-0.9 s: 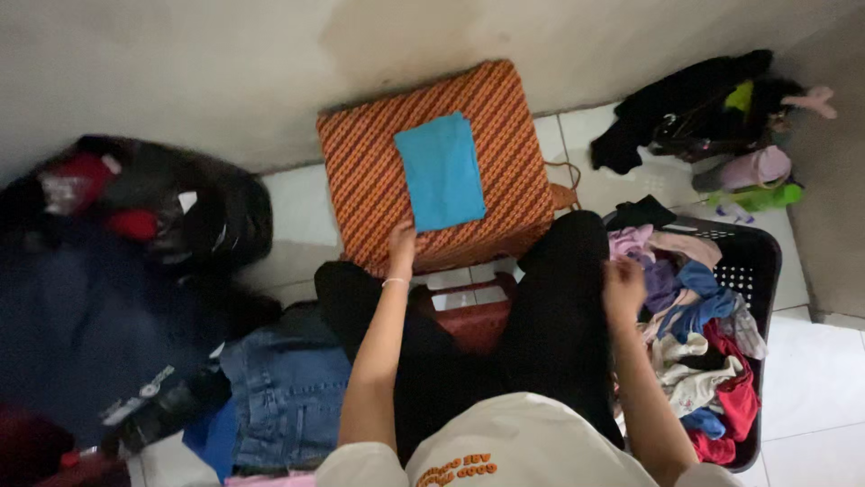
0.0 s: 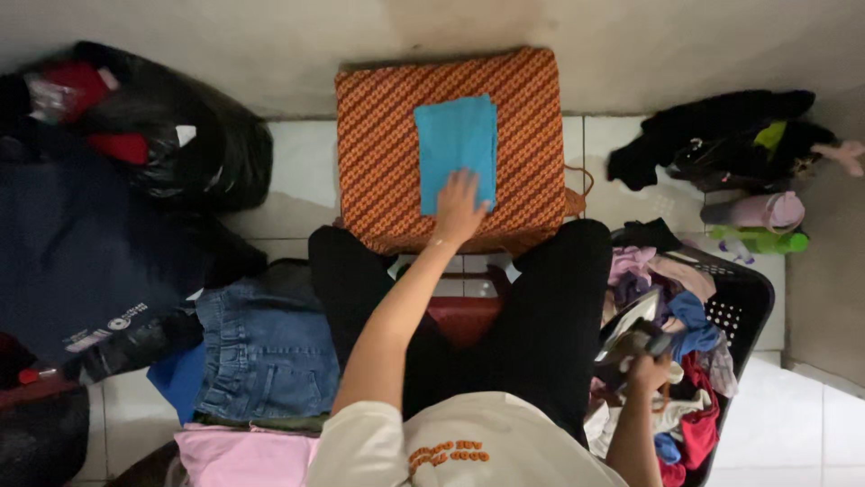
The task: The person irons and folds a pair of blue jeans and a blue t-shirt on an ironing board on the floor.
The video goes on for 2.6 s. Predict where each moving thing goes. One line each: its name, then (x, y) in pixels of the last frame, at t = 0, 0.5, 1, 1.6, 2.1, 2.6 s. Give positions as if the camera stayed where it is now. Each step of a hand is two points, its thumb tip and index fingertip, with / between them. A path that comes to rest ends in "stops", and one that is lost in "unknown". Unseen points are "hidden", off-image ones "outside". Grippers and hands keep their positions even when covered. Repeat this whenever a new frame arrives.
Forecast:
clothes iron: (631, 344) (668, 270) (467, 181) (496, 131) (548, 142) (542, 152)
left hand: (488, 204)/(476, 174) (478, 225)/(480, 208) (437, 224)/(431, 229) (435, 226)/(430, 230) (489, 212)/(478, 200) (501, 207)/(489, 203)
right hand: (628, 327)/(641, 333) (683, 252)/(694, 259) (454, 178)/(464, 167) (486, 112)/(511, 113) (539, 127)/(572, 131) (534, 137)/(563, 142)

